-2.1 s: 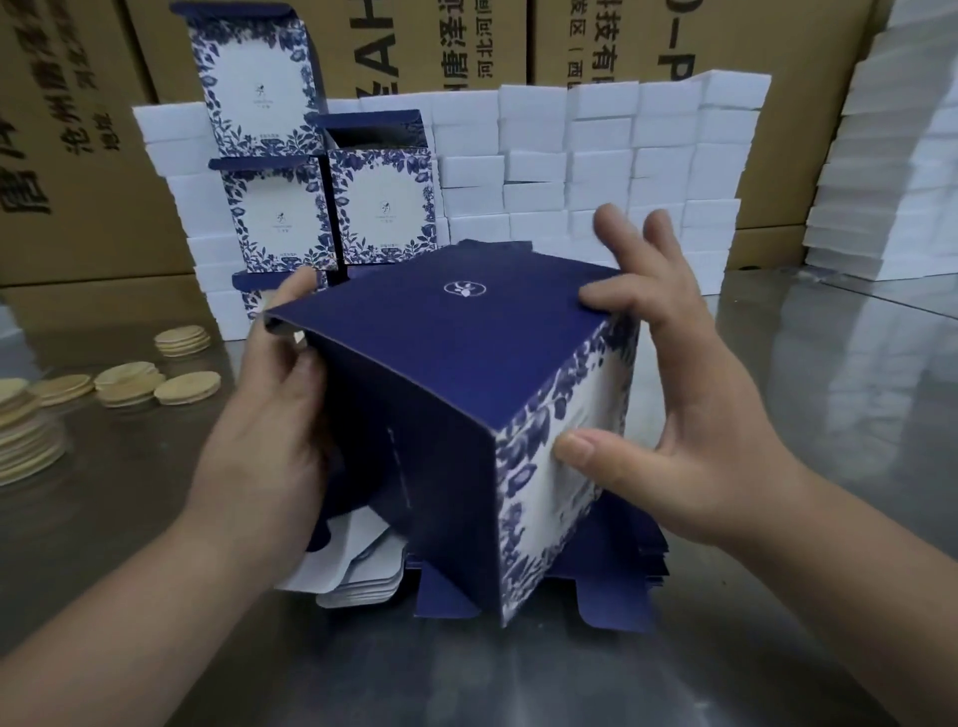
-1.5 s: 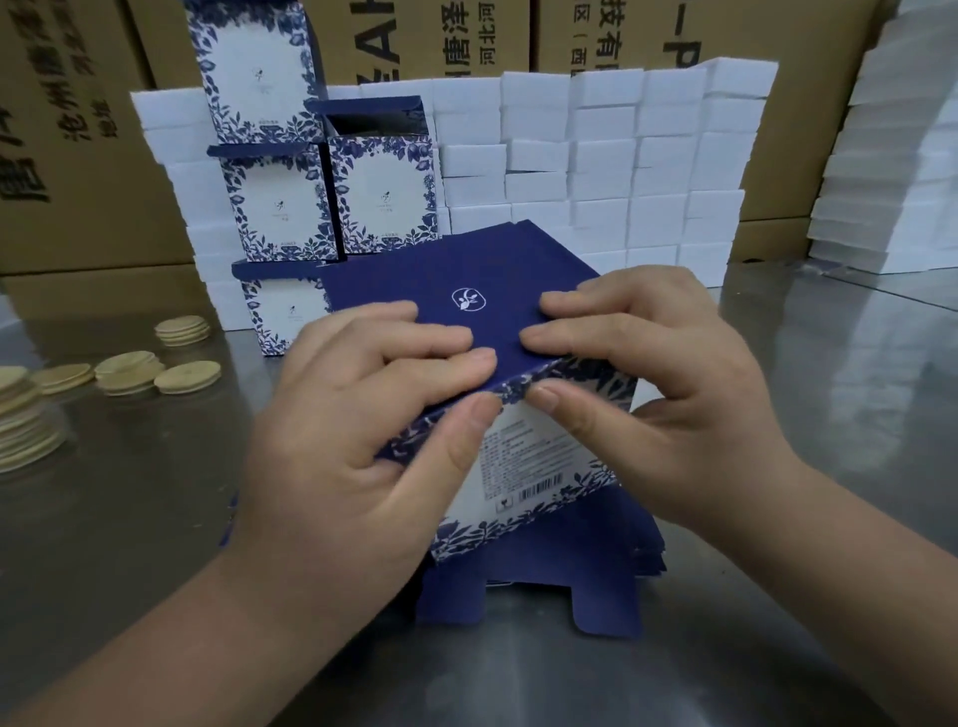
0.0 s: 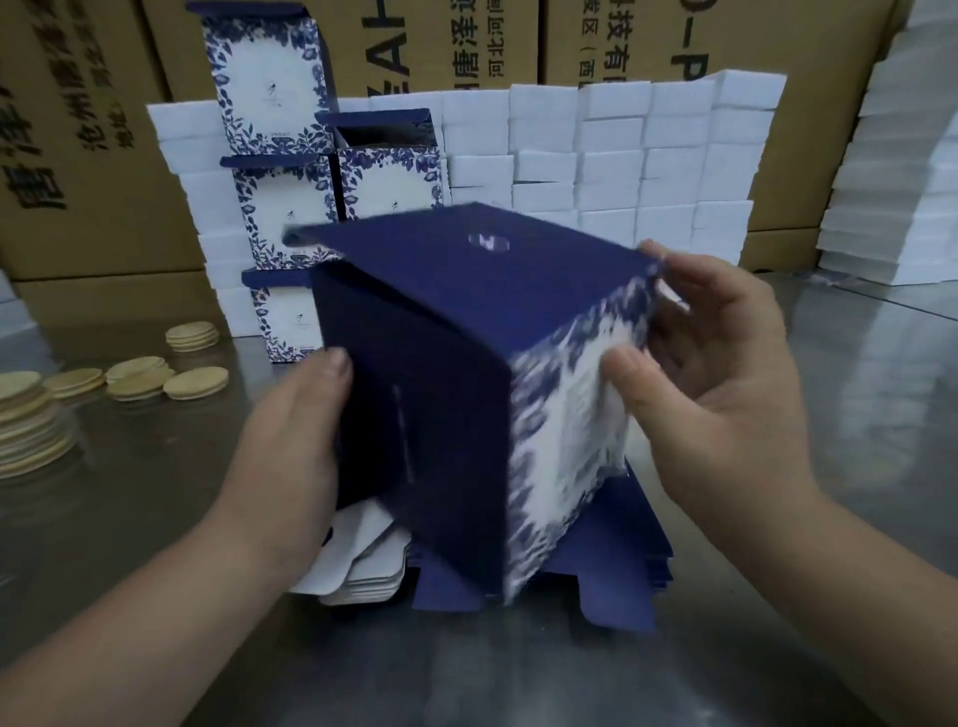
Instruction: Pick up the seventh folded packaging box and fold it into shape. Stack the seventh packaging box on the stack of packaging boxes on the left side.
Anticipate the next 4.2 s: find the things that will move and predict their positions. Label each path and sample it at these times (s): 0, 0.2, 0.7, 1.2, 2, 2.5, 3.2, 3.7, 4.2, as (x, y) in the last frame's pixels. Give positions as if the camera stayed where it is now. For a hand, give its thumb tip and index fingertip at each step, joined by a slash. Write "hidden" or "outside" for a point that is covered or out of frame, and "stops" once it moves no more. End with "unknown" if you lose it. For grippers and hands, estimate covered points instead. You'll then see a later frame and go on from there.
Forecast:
blue and white floral packaging box: (479, 382) (522, 396) (507, 395) (416, 310) (223, 361) (289, 230) (372, 65) (354, 79) (354, 79)
blue and white floral packaging box: (591, 555) (591, 555) (591, 555) (591, 555) (591, 555) (591, 555) (591, 555) (591, 555) (441, 429)
left hand: (363, 342)/(416, 348) (411, 397)/(415, 353) (440, 512)/(428, 359) (412, 414)/(344, 296) (276, 394)/(166, 367) unknown
right hand: (599, 349)/(651, 265) (595, 364)/(572, 350) (604, 333)/(557, 363) (634, 350)/(565, 366) (562, 406)/(551, 424) unknown

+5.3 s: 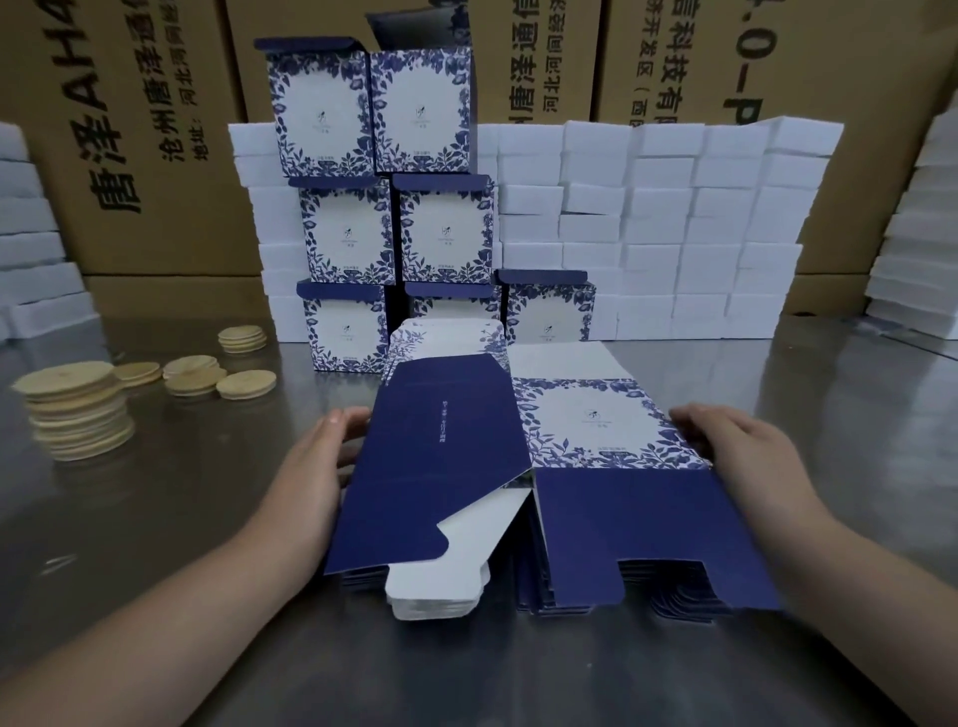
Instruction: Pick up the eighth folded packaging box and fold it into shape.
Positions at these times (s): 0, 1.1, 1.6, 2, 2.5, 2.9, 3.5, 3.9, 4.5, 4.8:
blue and white floral packaging box: (524, 457) (543, 420) (525, 413) (528, 412) (561, 414) (546, 406) (539, 405) (532, 397) (543, 364) (537, 365)
left hand: (336, 407)/(387, 417) (327, 385)/(392, 379) (339, 390)/(371, 356) unknown
right hand: (680, 410)/(660, 419) (733, 380)/(661, 351) (700, 366)/(684, 385) (710, 410)/(690, 320) (687, 415)/(702, 325) (592, 506)/(643, 348) (662, 465)/(631, 352) (658, 450)/(587, 397) (538, 566)/(587, 359) (535, 571)/(567, 372)

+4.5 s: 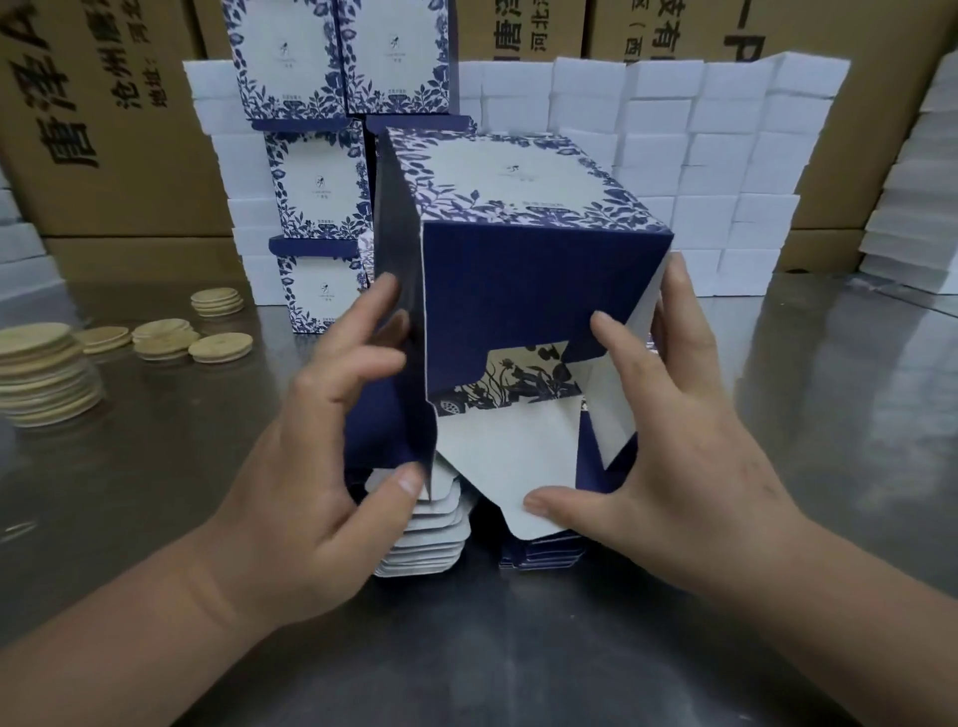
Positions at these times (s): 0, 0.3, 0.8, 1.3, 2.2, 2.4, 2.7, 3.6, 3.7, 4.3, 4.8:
blue and white floral packaging box: (524, 307) (518, 310) (483, 307) (505, 303) (529, 361) (526, 360) (511, 354) stops
left hand: (411, 447)/(433, 337) (446, 424)/(459, 346) (421, 404)/(401, 395) (439, 445)/(456, 387) (502, 500)/(424, 293) (500, 494)/(413, 293) (483, 456)/(399, 294) (464, 411)/(407, 320) (466, 408)/(409, 318) (466, 397)/(410, 308) (460, 396)/(421, 323)
right hand: (519, 518)/(571, 300) (517, 524)/(550, 313) (516, 514)/(547, 322) (603, 403)/(563, 345) (577, 411)/(636, 281) (572, 418)/(641, 278) (567, 431)/(617, 266) (543, 406)/(622, 292) (541, 399)/(623, 293) stops

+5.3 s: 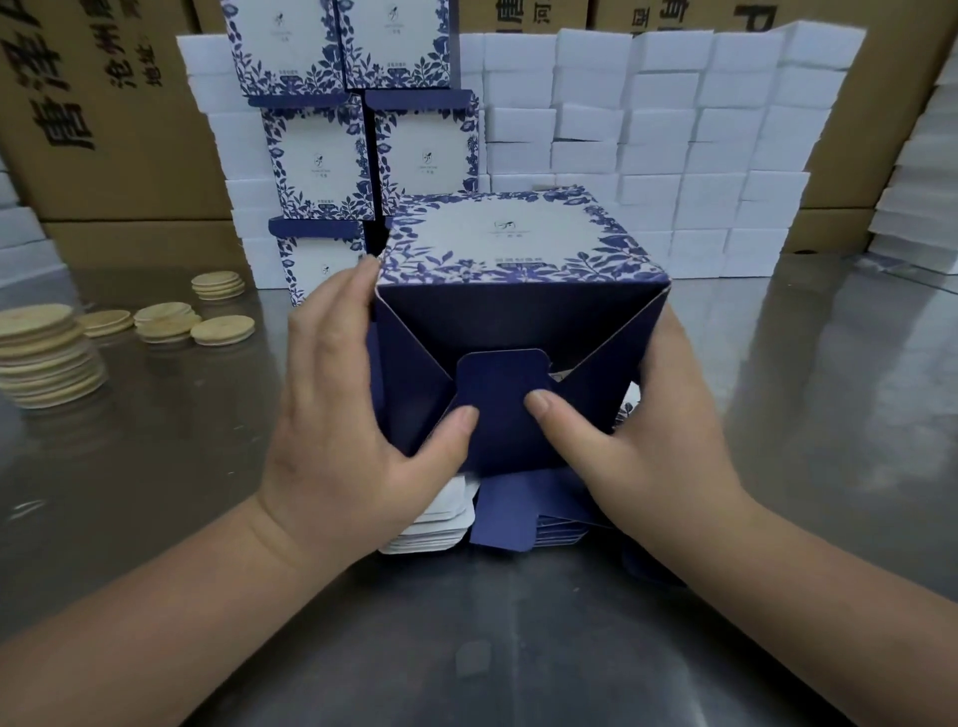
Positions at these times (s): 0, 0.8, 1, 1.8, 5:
blue and white floral packaging box: (513, 322) (503, 318) (504, 319) (517, 303) (525, 268)
left hand: (460, 384)/(361, 257) (463, 375)/(448, 362) (477, 374)/(457, 339) (470, 347)/(463, 337) (344, 291)/(378, 250)
right hand: (524, 397)/(589, 262) (521, 390)/(547, 338) (521, 390)/(553, 322) (532, 393)/(566, 302) (644, 322)/(643, 217)

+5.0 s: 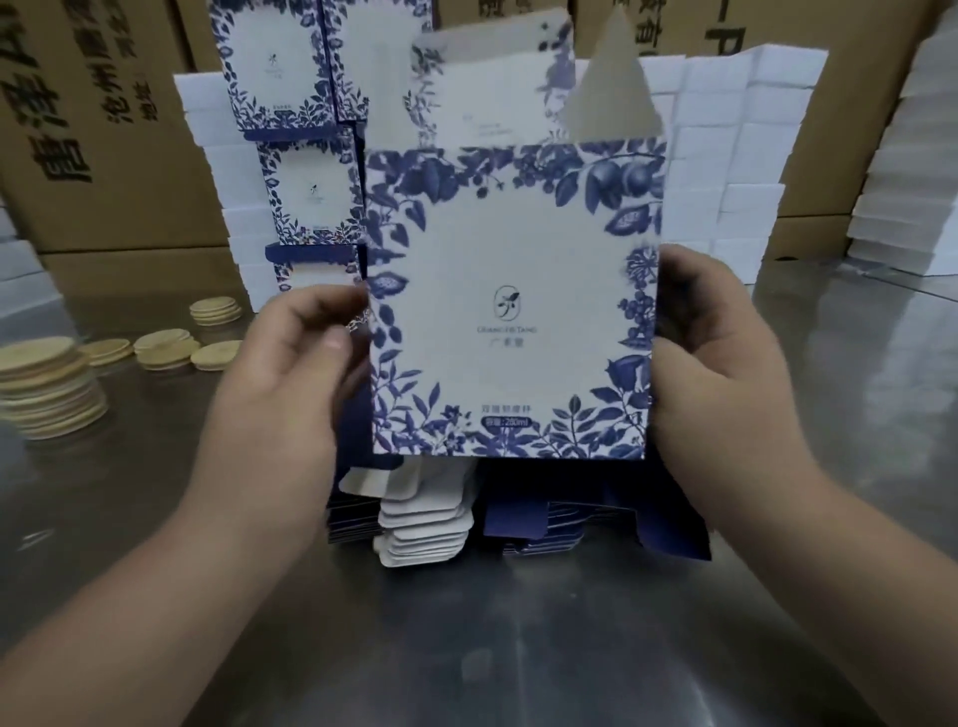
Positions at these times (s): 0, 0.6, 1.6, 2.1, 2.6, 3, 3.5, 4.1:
blue and white floral packaging box: (512, 292) (520, 354) (492, 366) (487, 370) (505, 369) (515, 328) (453, 346) (490, 341)
left hand: (344, 319)/(375, 280) (432, 398)/(372, 212) (365, 359)/(406, 293) unknown
right hand: (626, 337)/(618, 241) (604, 378)/(610, 198) (599, 291)/(588, 145) (610, 263)/(567, 206) (614, 222)/(599, 256) (638, 242)/(645, 224) (627, 294)/(574, 230) (477, 373)/(494, 348)

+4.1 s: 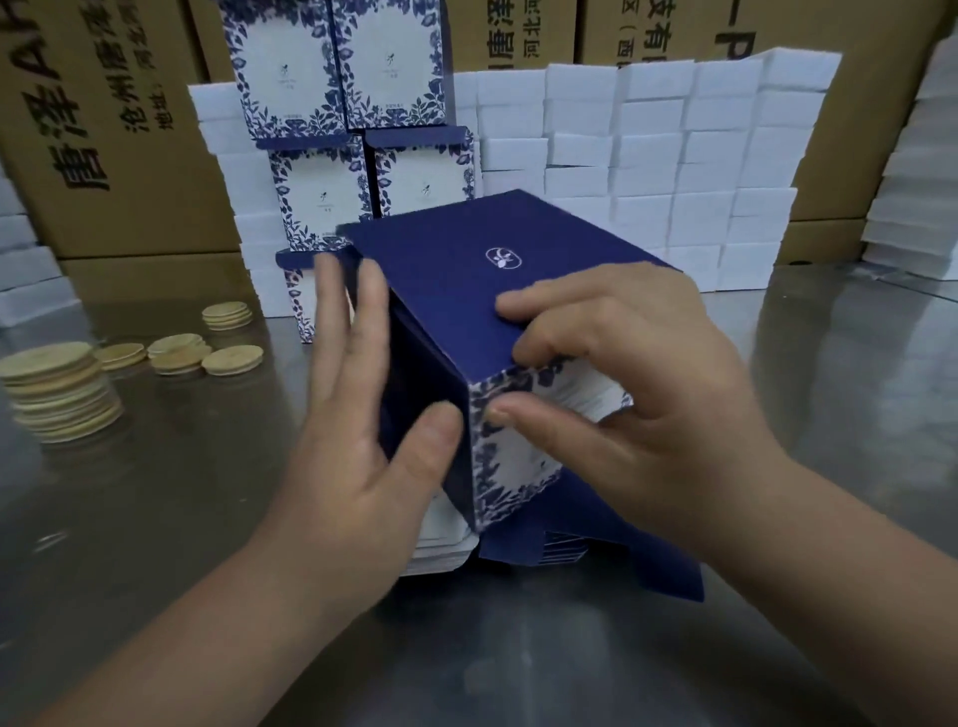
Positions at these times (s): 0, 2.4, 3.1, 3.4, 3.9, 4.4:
blue and white floral packaging box: (494, 352) (529, 353) (477, 343) (468, 345) (522, 322) (557, 322)
left hand: (477, 393)/(395, 237) (402, 350)/(393, 256) (435, 378)/(407, 343) (416, 380)/(396, 356) (461, 417)/(459, 342) (530, 528)/(539, 376)
right hand: (481, 384)/(498, 358) (669, 273)/(656, 236) (613, 329)/(590, 324) (600, 329)/(634, 262) (531, 372)/(618, 240) (502, 397)/(692, 215)

